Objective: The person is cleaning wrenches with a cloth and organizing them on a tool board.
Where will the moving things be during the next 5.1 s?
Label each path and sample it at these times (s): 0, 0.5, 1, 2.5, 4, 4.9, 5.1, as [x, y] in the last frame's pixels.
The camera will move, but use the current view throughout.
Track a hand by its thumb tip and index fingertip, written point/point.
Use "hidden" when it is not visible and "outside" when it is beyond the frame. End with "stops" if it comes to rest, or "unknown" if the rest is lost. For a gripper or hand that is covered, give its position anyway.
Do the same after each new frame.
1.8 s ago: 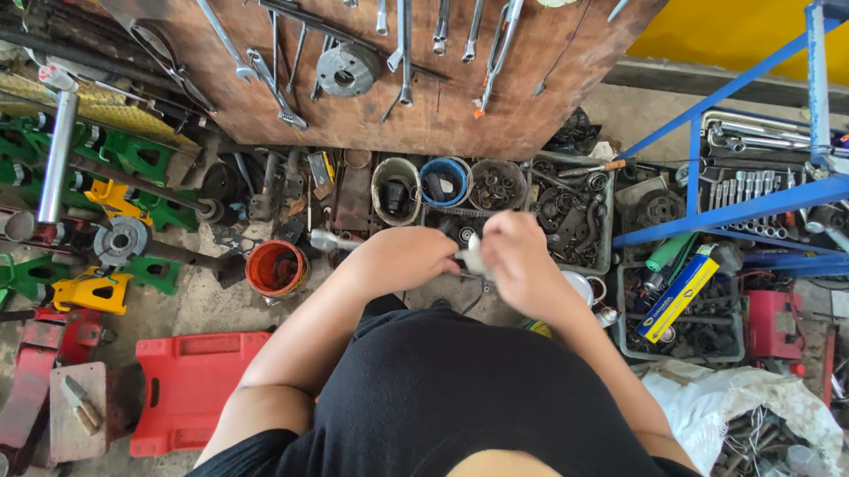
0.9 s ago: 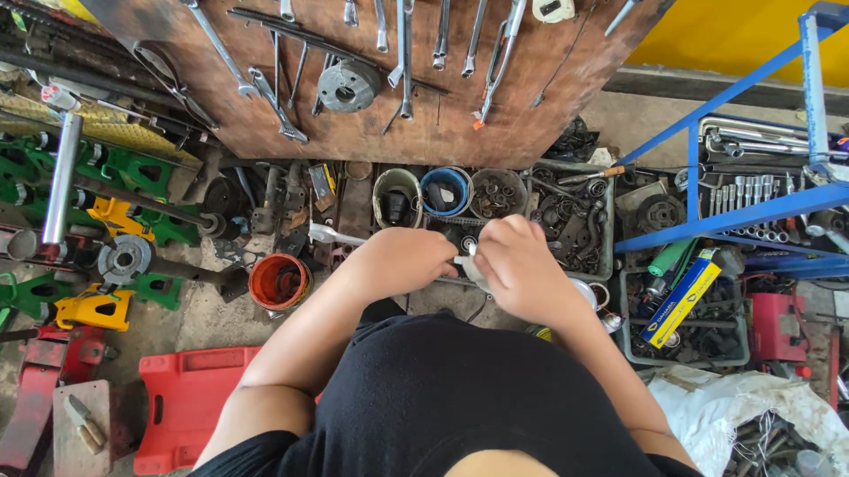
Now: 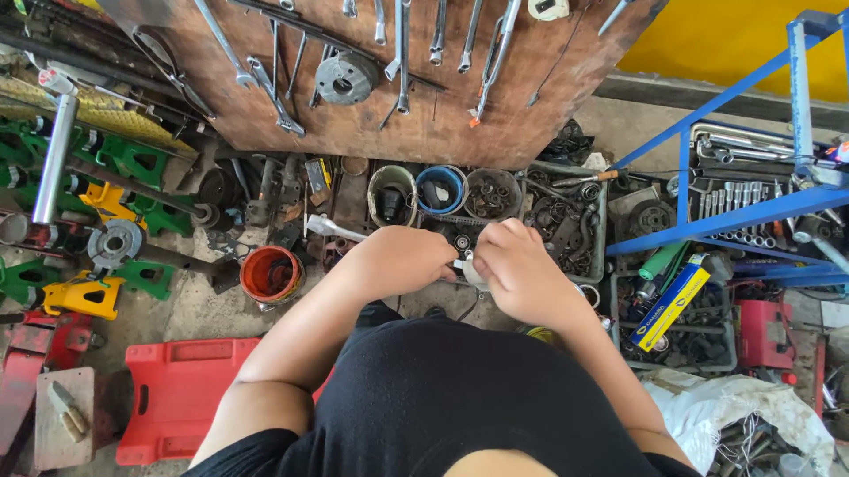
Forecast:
white cloth: [472, 272] [483, 238] [464, 259] [477, 259] [489, 236] stops
silver combination wrench: [387, 245] [407, 250] [378, 230] [395, 242] [417, 245] [456, 231] [446, 233]
left hand: [453, 276]/[441, 267] [463, 250]/[456, 241] [440, 253]/[426, 251] [458, 266]/[450, 261] [466, 260]/[470, 247] [454, 232]/[466, 220] [233, 446]/[297, 387]
right hand: [482, 269]/[486, 269] [523, 227]/[495, 233] [469, 246]/[473, 251] [487, 241]/[490, 247] [514, 220]/[480, 233] [506, 215]/[487, 226] [511, 215]/[492, 219]

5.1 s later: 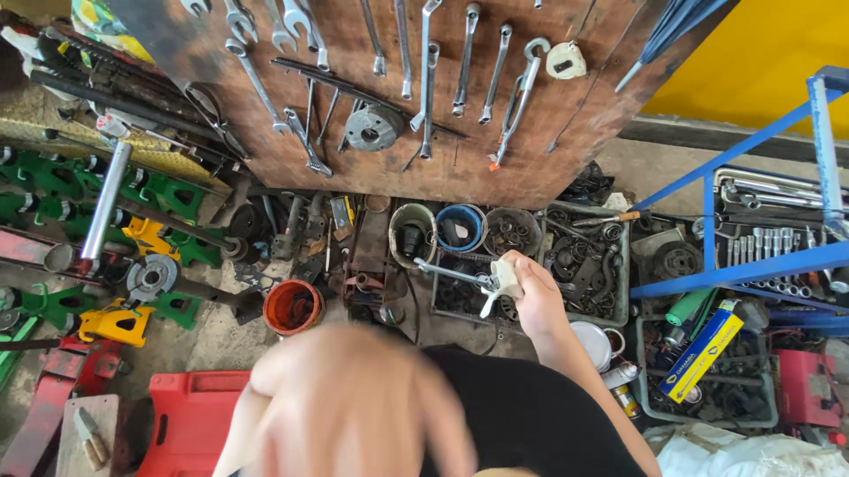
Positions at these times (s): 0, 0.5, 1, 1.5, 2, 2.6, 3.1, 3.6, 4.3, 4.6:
white cloth: [503, 282] [497, 286] [519, 295] [532, 299] [522, 290] [503, 264] [470, 262] [462, 275] [437, 268] [435, 270]
silver combination wrench: [459, 276] [454, 287] [472, 292] [486, 302] [477, 294] [448, 272] [413, 266] [397, 274] [366, 270] [365, 267]
left hand: outside/[308, 441] outside/[342, 450] outside [472, 310]/[473, 277] [484, 304]/[479, 308] [456, 283]/[445, 294] [419, 273]/[415, 280] [406, 284]/[398, 284] [372, 279]/[365, 280] [368, 275]/[368, 276]
right hand: [523, 260]/[504, 263] [518, 263]/[496, 267] [540, 270]/[521, 283] [558, 272]/[534, 291] [552, 273]/[536, 280] [529, 252]/[502, 244] [496, 251]/[489, 241] [482, 258]/[481, 252] [455, 255]/[445, 248] [453, 257]/[437, 241]

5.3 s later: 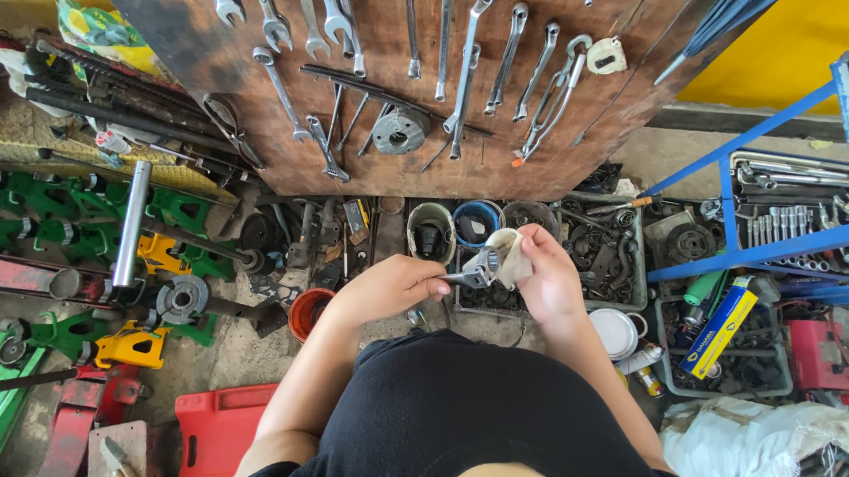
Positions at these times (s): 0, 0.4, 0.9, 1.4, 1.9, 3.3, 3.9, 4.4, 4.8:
white cloth: [511, 257] [491, 264] [500, 258] [455, 268] [466, 304] [443, 303] [456, 255] [477, 229] [502, 210]
silver combination wrench: [438, 278] [435, 270] [437, 290] [430, 277] [435, 285] [447, 256] [476, 251] [493, 236] [489, 247]
left hand: [449, 288]/[438, 288] [445, 280]/[438, 292] [448, 294]/[437, 308] [442, 279]/[446, 285] [440, 289]/[437, 289] [426, 217]/[439, 188] [336, 193]/[423, 165] [466, 273]/[477, 260] [471, 272]/[475, 286]
right hand: [527, 240]/[518, 238] [517, 243]/[513, 241] [518, 235]/[515, 241] [474, 301]/[477, 284] [459, 303]/[458, 280] [458, 290]/[454, 292] [477, 247]/[464, 241] [499, 229]/[487, 218] [526, 211]/[512, 204]

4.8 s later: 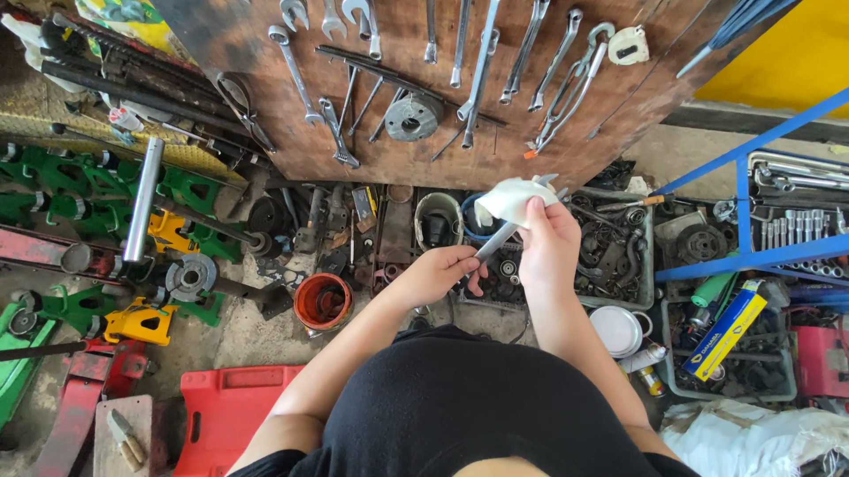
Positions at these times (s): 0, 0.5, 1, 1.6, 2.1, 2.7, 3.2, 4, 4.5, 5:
white cloth: [512, 201] [469, 230] [513, 211] [527, 224] [530, 250] [538, 284] [567, 280] [601, 236] [586, 235] [548, 274]
silver combination wrench: [497, 238] [497, 222] [481, 244] [480, 251] [479, 264] [486, 286] [513, 287] [538, 268] [530, 269] [502, 286]
left hand: [478, 263]/[482, 277] [471, 253]/[480, 259] [453, 263]/[456, 272] [441, 267]/[446, 273] [435, 277]/[440, 284] [448, 292]/[451, 296] [471, 292]/[476, 300] [495, 284]/[500, 295] [492, 285]/[495, 296] [454, 293]/[454, 300]
right hand: [536, 203]/[522, 196] [478, 239]/[471, 238] [534, 212]/[521, 203] [548, 228]/[546, 215] [539, 251]/[543, 251] [556, 284]/[550, 272] [579, 285]/[589, 272] [604, 247]/[616, 236] [597, 241]/[608, 231] [563, 279]/[573, 270]

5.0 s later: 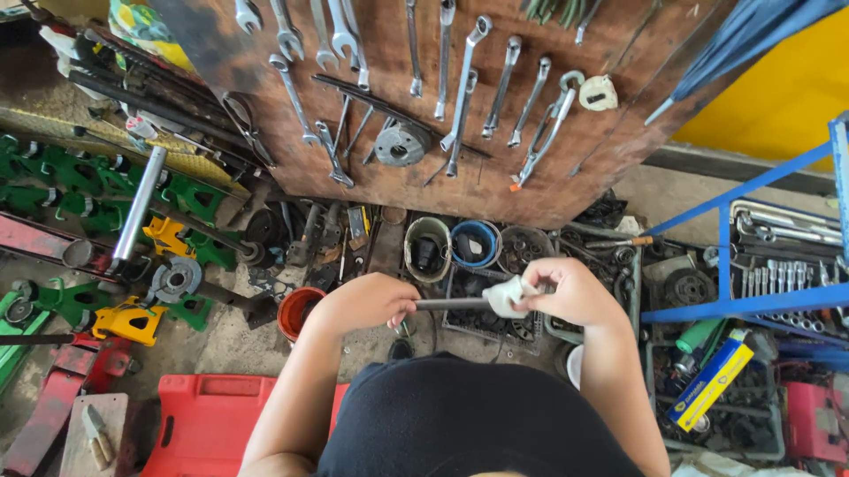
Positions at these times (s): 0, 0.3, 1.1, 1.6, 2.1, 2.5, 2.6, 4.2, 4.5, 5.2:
white cloth: [509, 295] [496, 290] [392, 312] [408, 311] [434, 259] [447, 203] [446, 185] [440, 97] [441, 91] [417, 76]
silver combination wrench: [462, 303] [441, 314] [401, 292] [398, 297] [437, 250] [453, 192] [455, 176] [454, 84] [451, 77] [431, 63]
left hand: [414, 305]/[414, 313] [399, 308]/[400, 307] [383, 288]/[375, 285] [362, 269]/[372, 276] [337, 210]/[345, 223] [319, 90]/[331, 112] [332, 82]/[340, 101] unknown
right hand: [523, 301]/[533, 293] [503, 293]/[498, 283] [404, 307]/[411, 304] [417, 306]/[412, 303] [444, 262]/[430, 248] [451, 192]/[442, 172] [453, 176]/[446, 149] [444, 75]/[438, 52] [443, 69]/[437, 46] [423, 49]/[421, 28]

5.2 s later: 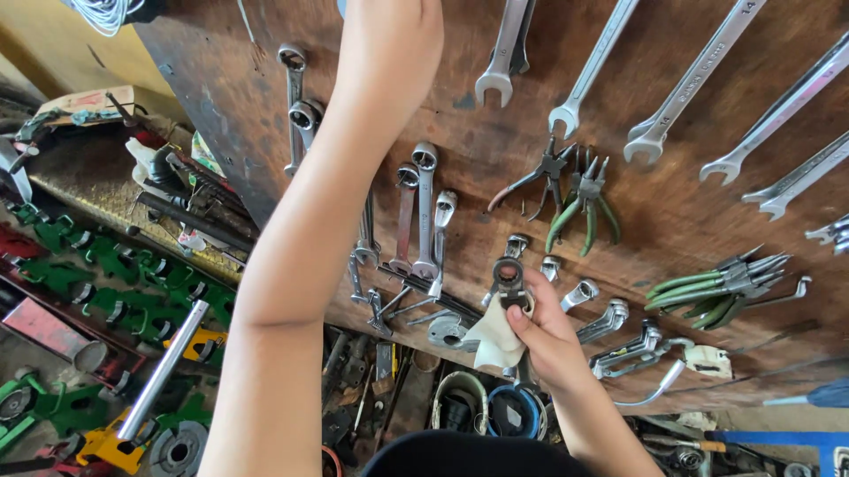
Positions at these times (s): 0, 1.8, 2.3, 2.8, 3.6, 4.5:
white cloth: [497, 334] hidden [460, 170] [481, 323] [430, 305] [486, 341]
left hand: [427, 1]/[426, 3] outside outside unknown

